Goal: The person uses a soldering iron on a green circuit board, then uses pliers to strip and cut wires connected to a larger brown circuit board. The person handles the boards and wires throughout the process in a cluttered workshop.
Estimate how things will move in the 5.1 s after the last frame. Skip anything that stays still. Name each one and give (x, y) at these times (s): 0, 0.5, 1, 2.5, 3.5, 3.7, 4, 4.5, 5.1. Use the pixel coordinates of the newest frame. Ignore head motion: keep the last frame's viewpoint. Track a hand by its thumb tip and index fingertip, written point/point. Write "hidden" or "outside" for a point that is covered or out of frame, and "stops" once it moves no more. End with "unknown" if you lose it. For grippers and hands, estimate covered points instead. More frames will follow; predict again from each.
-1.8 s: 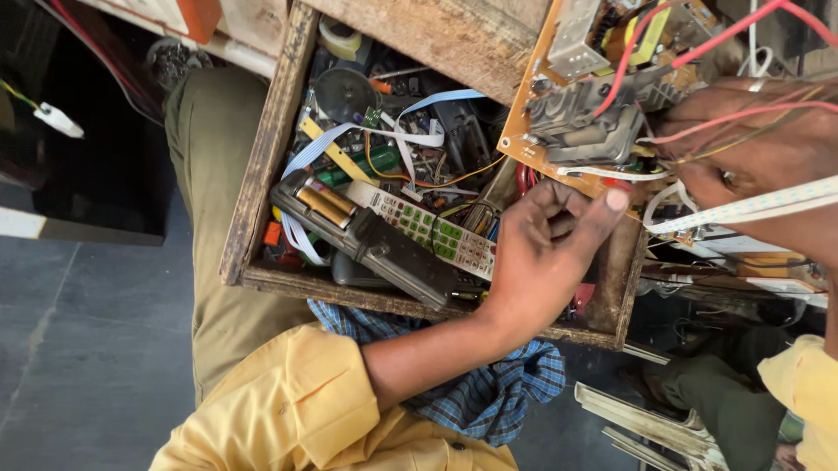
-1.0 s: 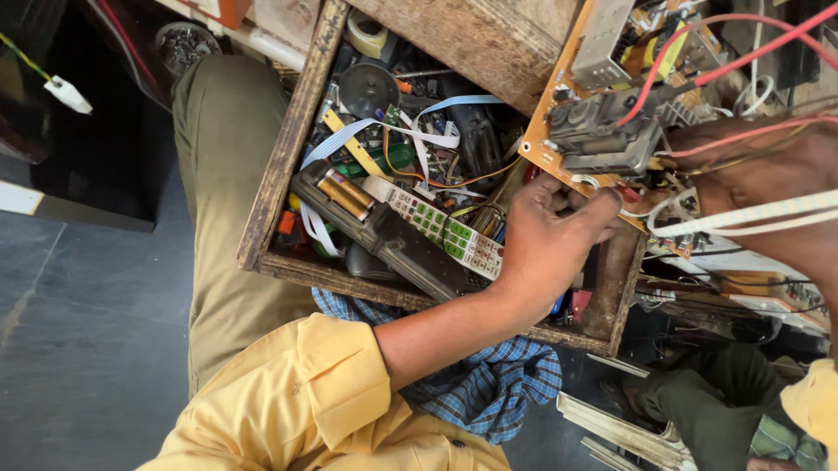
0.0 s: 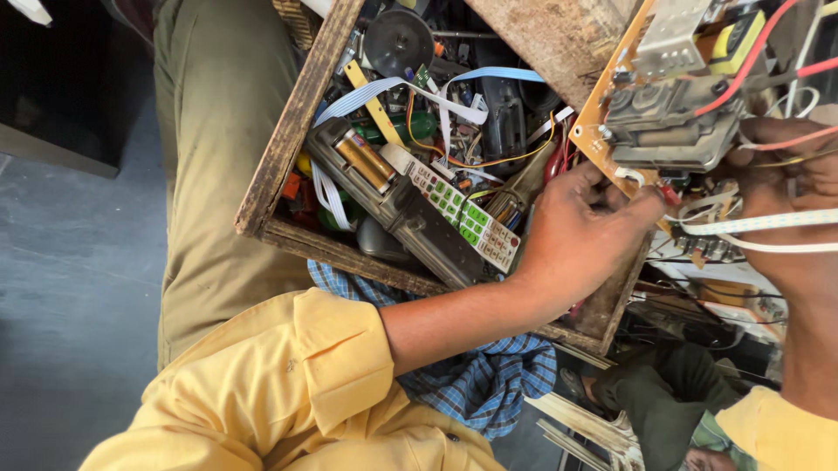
large brown circuit board: (720, 85) (728, 80) (730, 86) (739, 87) (719, 114) (724, 107) (722, 109) (726, 115) (724, 122)
left hand: (657, 197)/(647, 207) (656, 199)/(651, 197) (660, 203)/(649, 207) (666, 201)/(658, 201) (647, 185)/(650, 179) (648, 188)/(657, 189) (646, 186)/(652, 187) (688, 159)/(652, 128) (648, 161)/(630, 141)
right hand: (743, 148)/(735, 147) (741, 145)/(750, 133) (738, 164)/(727, 163) (767, 157)/(742, 162) (733, 183)/(733, 136) (741, 185)/(726, 144) (746, 166)/(739, 120) (746, 197)/(739, 141) (723, 210)/(733, 193)

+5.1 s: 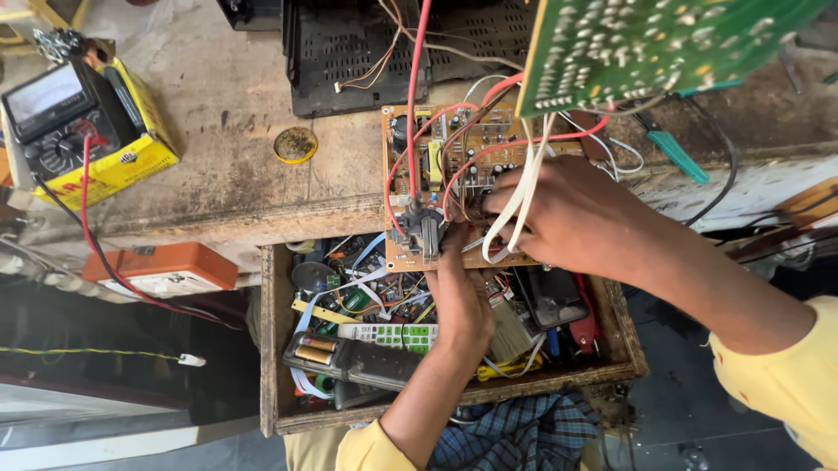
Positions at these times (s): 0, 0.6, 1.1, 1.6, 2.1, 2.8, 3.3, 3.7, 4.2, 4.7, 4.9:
large brown circuit board: (478, 183) (478, 188) (482, 192) (481, 194) (481, 200) (478, 198) (476, 192) (476, 195) (509, 212) (494, 218) (495, 219)
small reddish-brown circuit board with white wires: (592, 135) (592, 135) (592, 135) (592, 135) (592, 135) (592, 135) (607, 129) (617, 126) (629, 121) (731, 61) (746, 149)
left hand: (463, 229)/(461, 216) (475, 234)/(468, 214) (477, 237)/(467, 216) (481, 238)/(467, 213) (481, 238)/(465, 218) (472, 247)/(474, 234) (473, 248)/(477, 233) (473, 246)/(484, 235) (454, 249)/(473, 235) (425, 264)/(451, 249) (426, 263)/(454, 249)
right hand: (506, 236)/(507, 222) (499, 243)/(502, 216) (527, 222)/(522, 214) (526, 239)/(520, 223) (523, 231)/(521, 227) (538, 230)/(540, 228) (504, 244)/(497, 214) (517, 238)/(511, 229) (605, 120)/(611, 106) (718, 71)/(760, 32) (746, 164)/(750, 144)

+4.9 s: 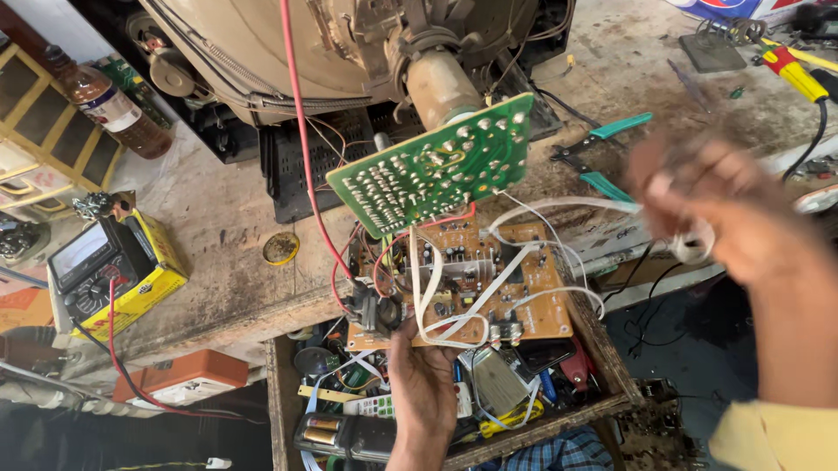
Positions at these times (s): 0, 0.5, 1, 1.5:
small reddish-brown circuit board with white wires: (657, 177) (606, 310) (632, 279) (698, 256)
left hand: (399, 330)/(424, 312) (399, 326)/(424, 307) (406, 319)/(428, 301) (427, 315)/(448, 297)
right hand: (659, 190)/(662, 171) (597, 336)/(586, 290) (613, 299)/(608, 263) (620, 296)/(617, 272)

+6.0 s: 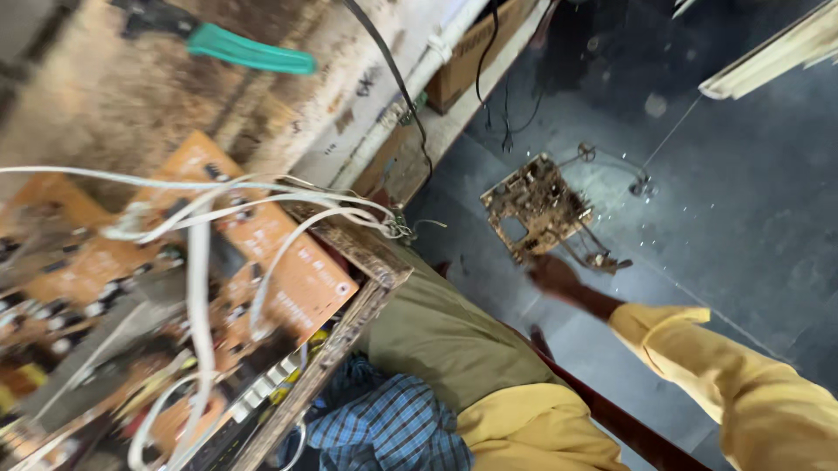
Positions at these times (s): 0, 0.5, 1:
right hand: (525, 272)/(528, 260) (564, 308)/(567, 298) (477, 166)/(484, 149)

